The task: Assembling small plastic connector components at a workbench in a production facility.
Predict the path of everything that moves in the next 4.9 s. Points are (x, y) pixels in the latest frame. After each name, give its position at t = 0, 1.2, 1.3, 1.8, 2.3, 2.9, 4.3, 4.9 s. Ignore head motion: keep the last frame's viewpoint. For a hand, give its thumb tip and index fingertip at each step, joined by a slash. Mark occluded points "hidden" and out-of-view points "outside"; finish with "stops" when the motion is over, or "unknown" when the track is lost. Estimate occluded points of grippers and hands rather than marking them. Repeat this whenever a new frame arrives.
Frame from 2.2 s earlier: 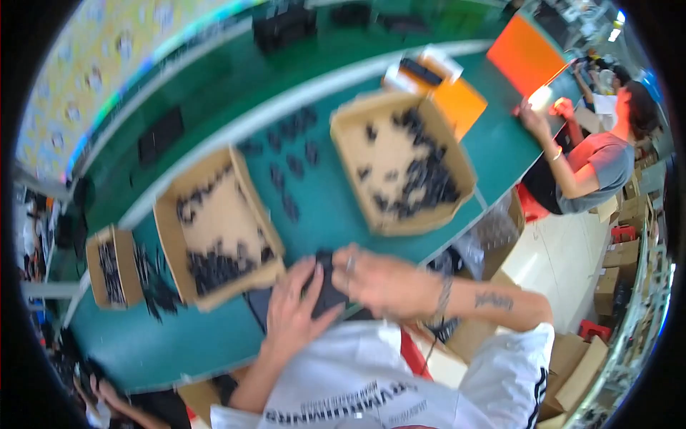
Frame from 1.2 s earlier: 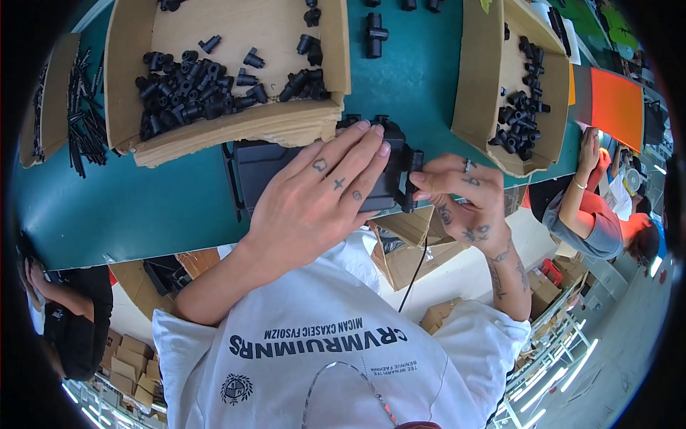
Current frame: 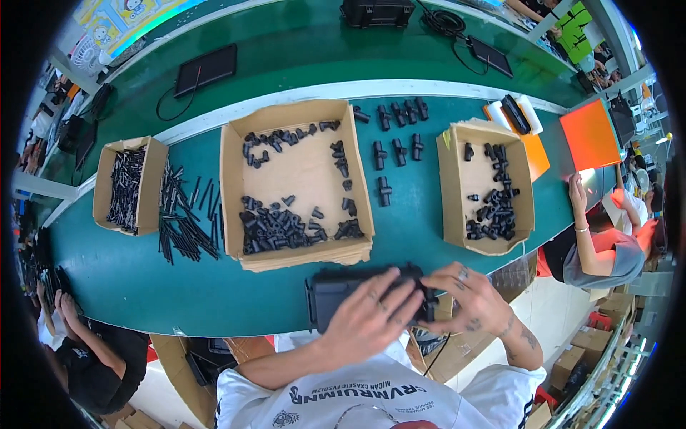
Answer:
black plastic device housing: (364, 298) (230, 2) (230, 2) (230, 2) (230, 2) (230, 2) hidden hidden
black T-shaped connector: (468, 151) (468, 151) (468, 151) (468, 151) (476, 147) (378, 100) (296, 126) (270, 105)
small black connector insert: hidden hidden hidden hidden hidden hidden (258, 138) (279, 168)
left hand: (399, 322)/(414, 293) (328, 251)/(332, 211) (323, 247)/(331, 210) (302, 236)/(309, 221) (302, 226)/(304, 214) (295, 168)/(303, 157) (277, 143)/(274, 116) (247, 107)/(282, 102)
right hand: (426, 326)/(425, 281) (258, 14)/(261, 9) (297, 18)/(297, 18) (482, 164)/(482, 159) (467, 151)/(471, 136) (342, 109)/(351, 78) (300, 144)/(305, 111) (288, 159)/(291, 139)

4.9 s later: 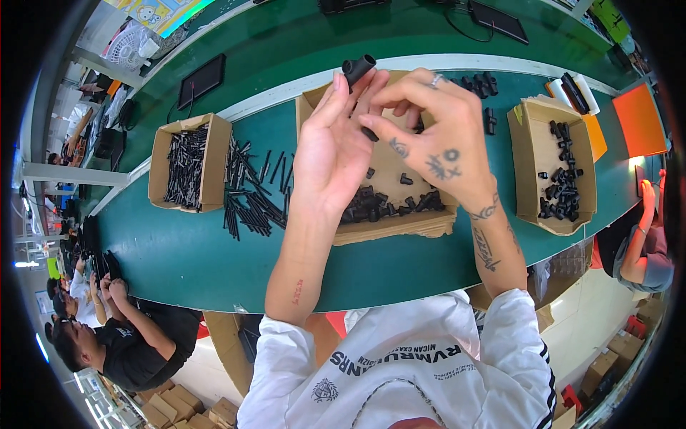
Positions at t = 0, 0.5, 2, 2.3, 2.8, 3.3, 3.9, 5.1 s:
black T-shaped connector: (358, 69) (333, 59) (384, 88) (392, 90) (401, 105) (402, 124) (436, 119) (515, 77)
small black connector insert: hidden hidden (422, 96) (437, 97) (430, 117) hidden hidden hidden
left hand: (331, 71)/(365, 68) (304, 69)/(324, 62) (366, 93)/(367, 72) (382, 100)/(377, 76) (385, 109)/(382, 85) (390, 122)/(391, 97) (428, 170)/(407, 86) (437, 142)/(430, 129)
right hand: (378, 124)/(382, 104) (397, 166)/(394, 154) (420, 113)/(424, 82) (431, 119)/(433, 87) (419, 135)/(425, 93) (412, 160)/(406, 105) (420, 176)/(437, 57) (520, 91)/(513, 61)

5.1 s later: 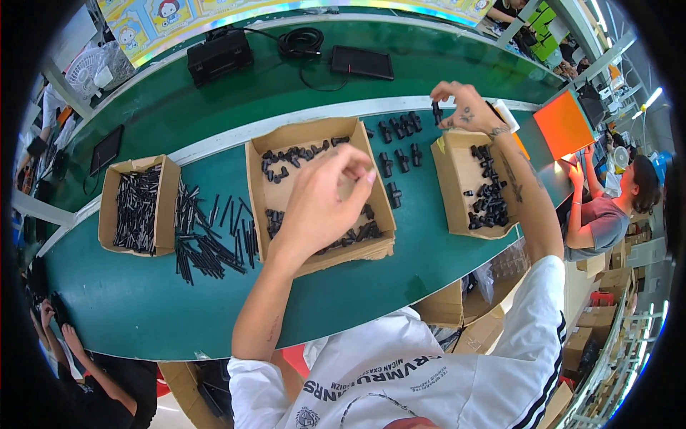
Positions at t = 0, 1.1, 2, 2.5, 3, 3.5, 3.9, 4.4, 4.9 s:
black T-shaped connector: hidden hidden (473, 158) (393, 167) (333, 154) (347, 148) (341, 154) (334, 156) (342, 152)
small black connector insert: hidden hidden hidden hidden (306, 150) (317, 145) (328, 141) hidden hidden
left hand: (371, 177)/(365, 166) (343, 222)/(336, 199) (340, 239)/(349, 229) (338, 194)/(342, 189) (296, 141)/(305, 144) (298, 139)/(318, 144) (296, 144)/(310, 150) (294, 146)/(305, 145) (325, 153)/(322, 141)
right hand: (441, 123)/(435, 98) (445, 119)/(437, 101) (472, 162)/(472, 150) (396, 177)/(389, 164) (357, 166)/(347, 144) (377, 162)/(373, 139) (376, 169)/(376, 149) (358, 173)/(359, 151) (362, 164)/(364, 140)

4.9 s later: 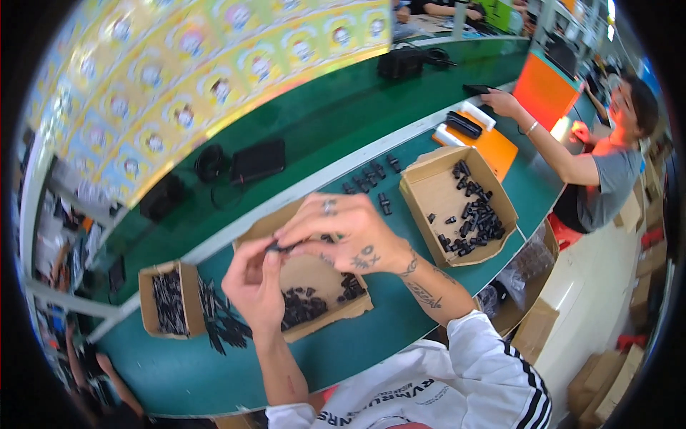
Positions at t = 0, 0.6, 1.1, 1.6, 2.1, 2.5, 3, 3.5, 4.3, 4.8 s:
black T-shaped connector: (281, 247) (296, 234) (277, 233) (255, 231) (266, 238) (275, 238) (279, 237) (275, 238) (297, 232) (277, 265)
small black connector insert: hidden hidden hidden hidden (298, 239) (292, 227) hidden hidden hidden hidden
left hand: (274, 248)/(270, 238) (288, 241)/(279, 230) (265, 238)/(255, 236) (243, 236)/(235, 235) (255, 240)/(251, 241) (265, 241)/(265, 242) (268, 239)/(268, 240) (272, 242)/(263, 239) (301, 258)/(285, 239) (254, 232)/(273, 238)
right hand: (297, 253)/(284, 239) (298, 222)/(309, 229) (295, 222)/(302, 226) (329, 286)/(320, 278) (304, 248)/(299, 237) (296, 235)/(287, 213) (295, 240)/(283, 223) (296, 241)/(284, 225) (292, 254)/(285, 209) (284, 286)/(276, 265)

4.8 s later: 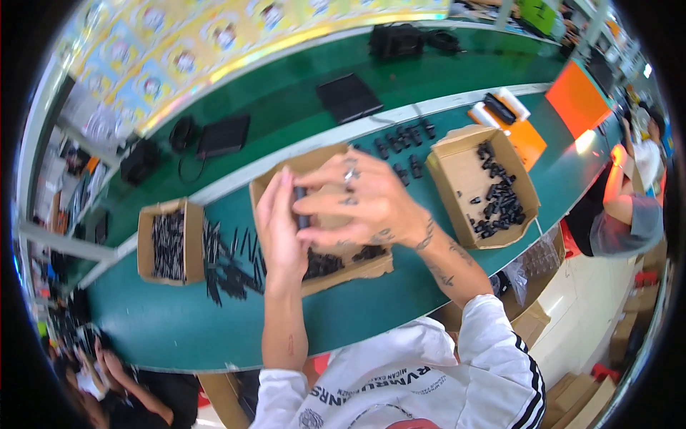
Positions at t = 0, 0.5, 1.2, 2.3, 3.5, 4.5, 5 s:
black T-shaped connector: (302, 208) (308, 203) (426, 222) (473, 284) (446, 290) (448, 290) (443, 286)
black plastic device housing with green label: hidden hidden (257, 109) (384, 315) (387, 300) stops
left hand: (280, 170)/(300, 179) (284, 167)/(306, 180) (277, 137)/(270, 124) (402, 347)/(417, 313) (415, 324)/(412, 277) stops
right hand: (307, 232)/(304, 205) (318, 229)/(311, 202) (433, 237)/(426, 210) (470, 303)/(481, 269) (457, 312)/(446, 288) (455, 312)/(448, 290) (458, 297)/(438, 285)

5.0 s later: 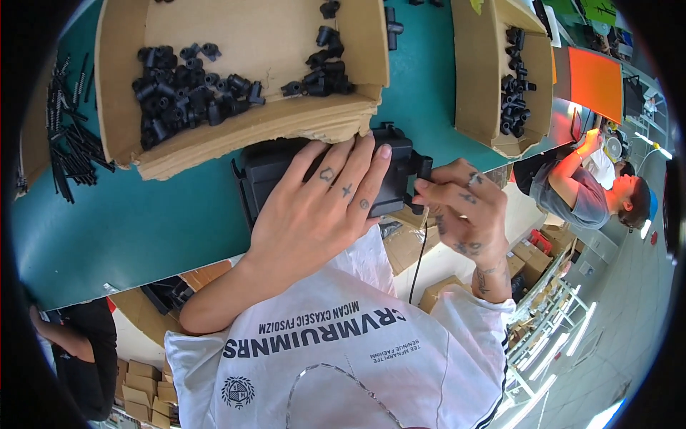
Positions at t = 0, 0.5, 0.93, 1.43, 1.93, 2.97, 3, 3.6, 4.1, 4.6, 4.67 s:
black T-shaped connector: (421, 182) (423, 225) (491, 204) outside hidden hidden hidden hidden hidden hidden hidden
black plastic device housing with green label: (327, 177) (337, 212) (420, 161) outside hidden hidden hidden hidden hidden hidden hidden
left hand: (360, 222)/(388, 151) (365, 251)/(392, 196) (407, 244)/(467, 195) (286, 117)/(297, 56) (298, 127)/(304, 69) (265, 107)/(281, 87) (261, 106)/(282, 87) (231, 79)/(263, 63) outside (276, 66)/(284, 46) (280, 65)/(288, 48)
right hand: (434, 204)/(420, 183) (414, 251)/(425, 190) (468, 224)/(512, 169) outside unknown

